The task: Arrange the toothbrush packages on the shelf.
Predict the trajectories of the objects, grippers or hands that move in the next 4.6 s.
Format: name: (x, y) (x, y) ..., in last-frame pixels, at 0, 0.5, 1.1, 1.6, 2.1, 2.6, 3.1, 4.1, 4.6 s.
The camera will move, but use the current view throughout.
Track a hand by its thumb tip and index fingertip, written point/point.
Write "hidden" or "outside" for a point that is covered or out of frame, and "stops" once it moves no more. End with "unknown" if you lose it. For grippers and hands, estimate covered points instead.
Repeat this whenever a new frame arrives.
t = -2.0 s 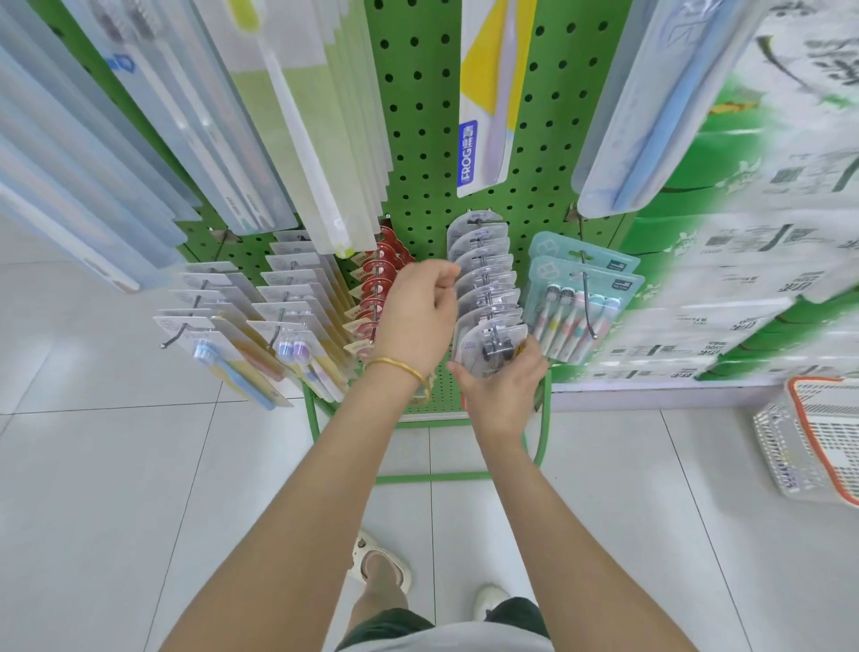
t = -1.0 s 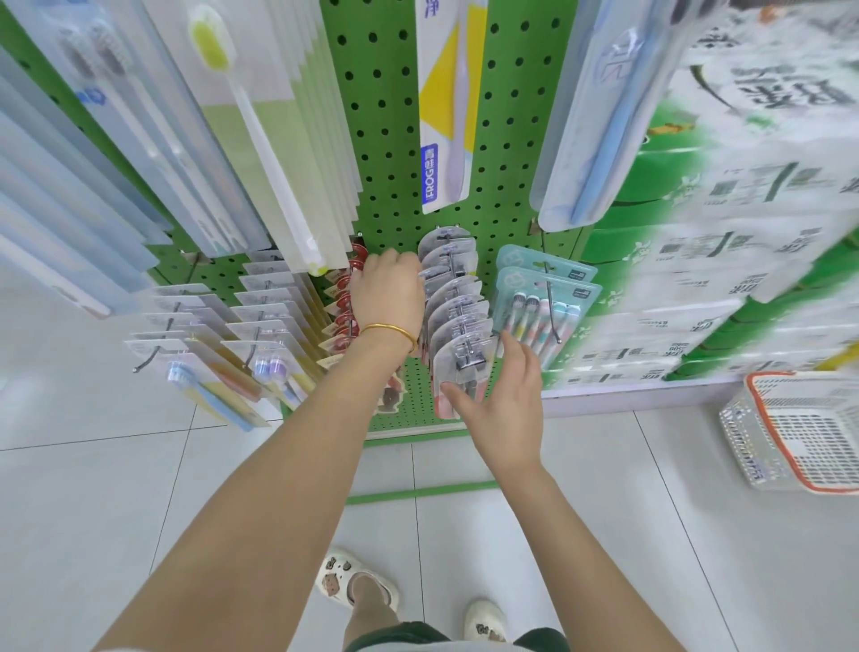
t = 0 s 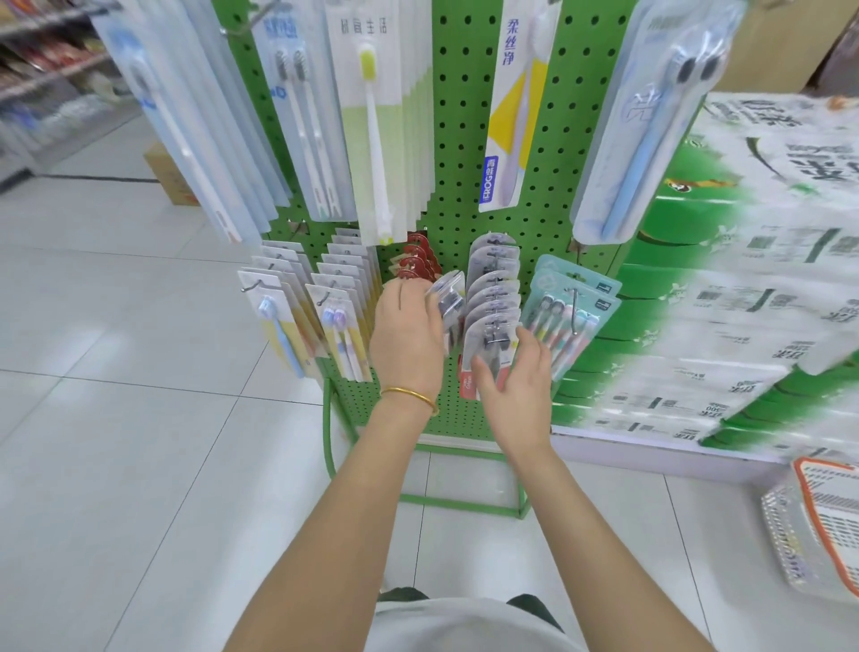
red and white Colgate toothbrush twin pack: (448, 304) (429, 321) (506, 377) (577, 353) (559, 351) (523, 417) (519, 425) (489, 357) (491, 344)
left hand: (429, 290)/(428, 291) (388, 248)/(393, 240) (487, 292)/(455, 260) (583, 436)/(561, 340) (538, 412)/(557, 364) (511, 320)/(508, 315) (506, 328)/(517, 324) (463, 308)/(472, 296) (460, 284)/(482, 275)
right hand: (477, 356)/(520, 324) (459, 329)/(492, 298) (514, 347)/(505, 356) (594, 339)/(577, 338) (574, 336)/(574, 336) (533, 390)/(533, 382) (540, 385)/(491, 375) (455, 359)/(512, 353) (456, 349)/(509, 343)

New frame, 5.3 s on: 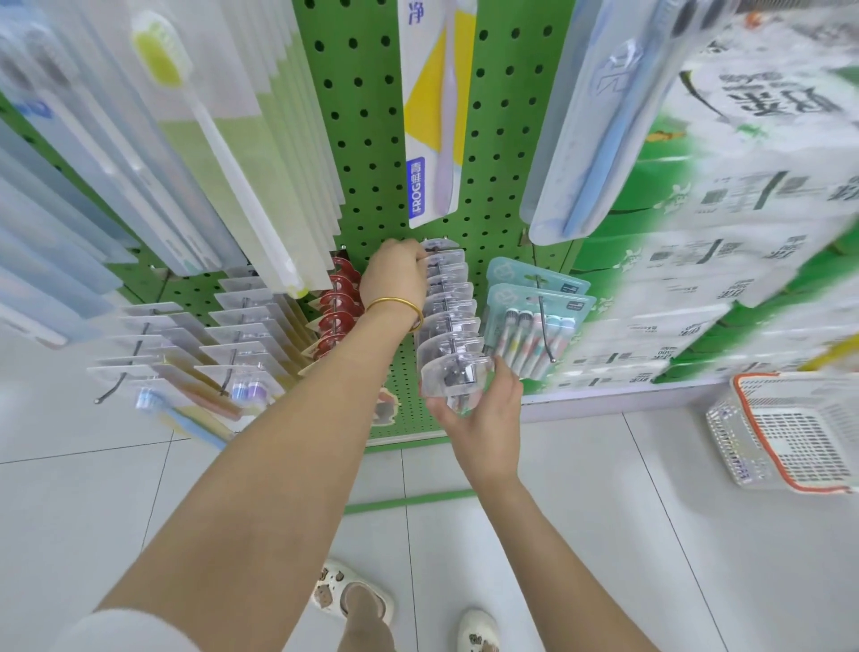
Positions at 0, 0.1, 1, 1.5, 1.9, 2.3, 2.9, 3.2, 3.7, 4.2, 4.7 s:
red and white Colgate toothbrush twin pack: (436, 246) (435, 246) (408, 299) (385, 341) (406, 435) (478, 453) (565, 390) (566, 384) (530, 433) (509, 480) (496, 448)
left hand: (409, 257)/(419, 260) (406, 257)/(414, 259) (379, 319)/(385, 295) (374, 378)/(379, 351) (313, 388)/(340, 335) (438, 350)/(396, 301) (590, 528)/(547, 378) (555, 516)/(548, 378) (529, 409)/(531, 412) (490, 373)/(502, 360) (415, 379)/(412, 349)
right hand: (426, 397)/(495, 355) (428, 398)/(498, 355) (436, 409)/(503, 357) (457, 403)/(503, 350) (434, 391)/(417, 376) (488, 404)/(488, 412) (600, 373)/(607, 385) (603, 355)/(544, 352) (556, 403)/(542, 388) (546, 439)/(476, 413) (474, 442)/(510, 402)

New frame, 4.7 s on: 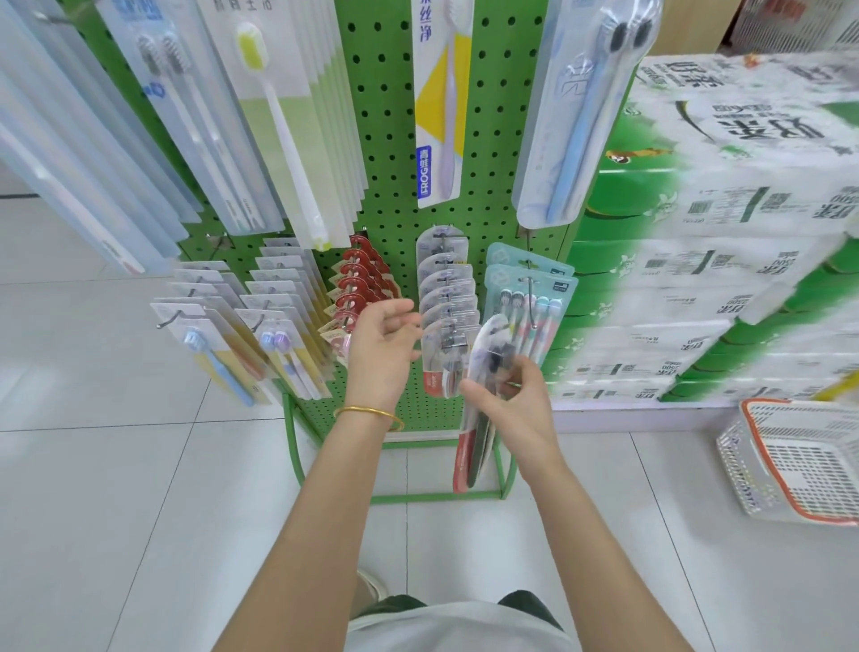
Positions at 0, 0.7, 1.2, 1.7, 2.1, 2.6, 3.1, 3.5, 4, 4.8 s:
red and white Colgate toothbrush twin pack: (481, 401) (451, 363) (452, 344) (451, 353) stops
red and white Colgate toothbrush twin pack: (442, 241) (442, 241) (442, 241) (447, 232) (448, 234) (433, 235) (406, 249) (403, 282) (411, 397) (456, 398)
left hand: (412, 324)/(411, 298) (394, 321)/(403, 298) (404, 268)/(420, 248) (413, 253)/(434, 234) (414, 252)/(435, 237) (404, 248)/(415, 249) (400, 277)/(405, 266) (401, 316)/(402, 278) (360, 347)/(368, 318) (458, 374)/(407, 321)
right hand: (457, 380)/(494, 359) (416, 367)/(481, 355) (417, 355)/(477, 343) (426, 362)/(488, 329) (427, 358)/(490, 320) (425, 358)/(490, 319) (429, 366)/(493, 325) (441, 369)/(490, 329) (447, 365)/(443, 338) (472, 370)/(466, 378)

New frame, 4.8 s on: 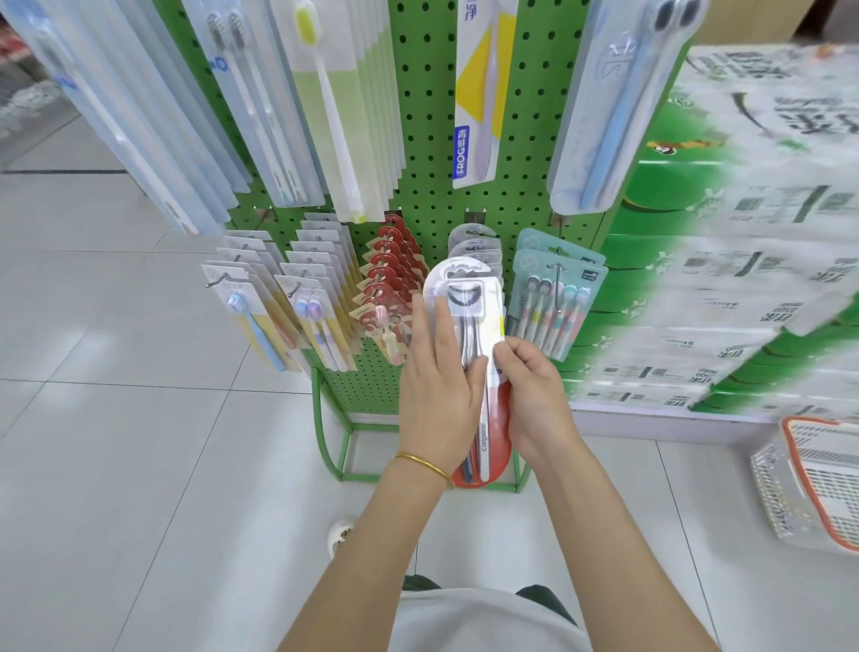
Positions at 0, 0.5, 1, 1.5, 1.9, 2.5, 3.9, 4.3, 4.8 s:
red and white Colgate toothbrush twin pack: (474, 371) (461, 333) (440, 334) (449, 375) (452, 400) (485, 392) (474, 323) (474, 325) (466, 323)
left hand: (478, 347)/(432, 293) (500, 433)/(438, 327) (457, 426)/(448, 343) (442, 353)/(441, 342) (423, 306)/(432, 303) (454, 313)/(465, 298) (444, 322)/(450, 300) (445, 327)/(451, 304) (426, 340)/(440, 317)
right hand: (492, 347)/(485, 353) (483, 307)/(475, 313) (452, 310)/(443, 311) (464, 348)/(457, 335) (463, 352)/(451, 359) (460, 379)/(478, 354) (448, 333)/(500, 324) (446, 333)/(498, 327) (458, 356)/(506, 342)

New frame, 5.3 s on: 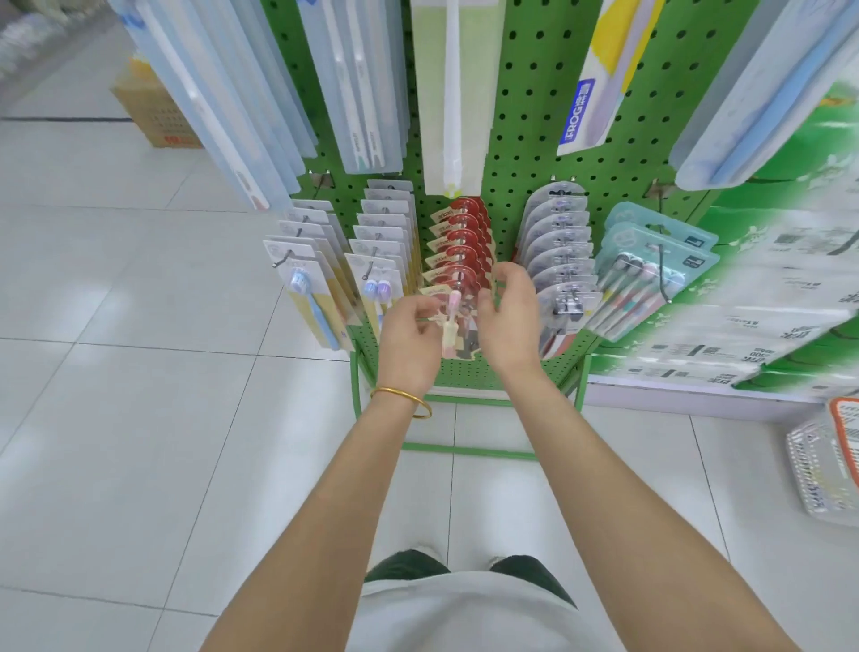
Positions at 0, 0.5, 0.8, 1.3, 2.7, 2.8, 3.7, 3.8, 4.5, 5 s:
red and cream Canban toothbrush pack with man's picture: (456, 323) (444, 329) (446, 358) (426, 361) (459, 347) (455, 341) (455, 351) (463, 361) (454, 337) (458, 305)
left hand: (428, 325)/(441, 303) (416, 313)/(430, 293) (429, 332)/(427, 305) (447, 368)/(442, 311) (491, 448)/(440, 330) (491, 432)/(444, 329) (469, 394)/(466, 381) (470, 383)/(469, 374) (438, 310)/(443, 287) (448, 305)/(446, 275)
right hand: (486, 291)/(495, 267) (475, 287)/(468, 288) (469, 295)/(459, 298) (461, 294)/(455, 312) (499, 291)/(492, 310) (492, 284)/(486, 304) (499, 312)/(500, 320) (501, 326)/(505, 333) (484, 319)/(484, 322) (484, 311)/(481, 304)

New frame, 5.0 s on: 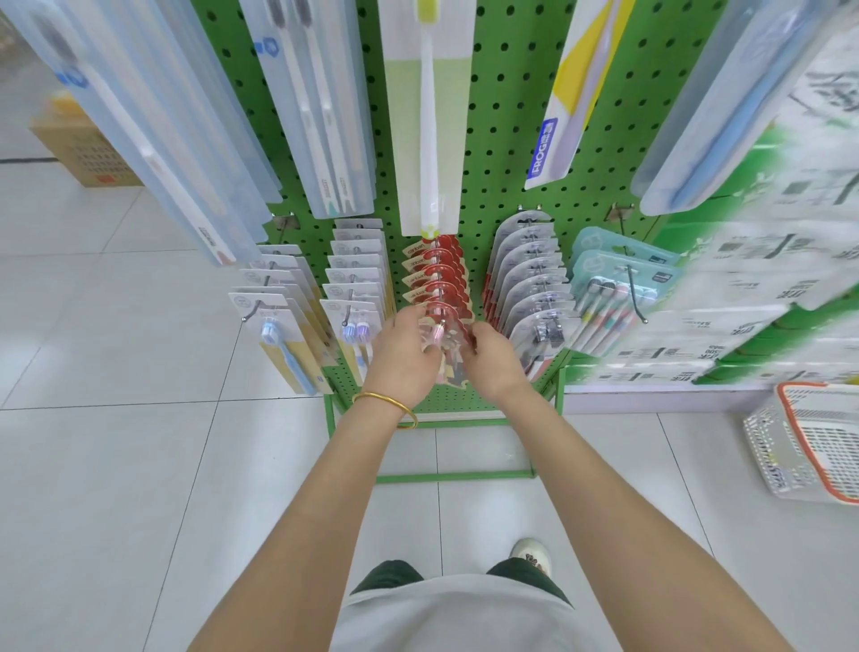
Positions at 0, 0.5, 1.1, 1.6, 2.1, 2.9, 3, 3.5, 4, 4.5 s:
red and cream Canban toothbrush pack with man's picture: (438, 293) (438, 293) (439, 296) (450, 295) (480, 356) (475, 431) (469, 420) (473, 391) (477, 341) (473, 345)
left hand: (433, 343)/(427, 311) (427, 335)/(423, 305) (431, 330)/(423, 300) (439, 333)/(429, 300) (441, 343)/(428, 307) (500, 379)/(480, 375) (481, 367)/(458, 367) (499, 402)/(430, 347) (529, 475)/(463, 384) (508, 450)/(498, 404)
right hand: (468, 344)/(463, 336) (467, 289)/(461, 274) (453, 289)/(458, 292) (464, 292)/(467, 296) (490, 312)/(490, 316) (513, 347)/(504, 361) (509, 358)/(501, 382) (506, 357)/(498, 370) (523, 319)/(507, 325) (507, 336)/(516, 330)

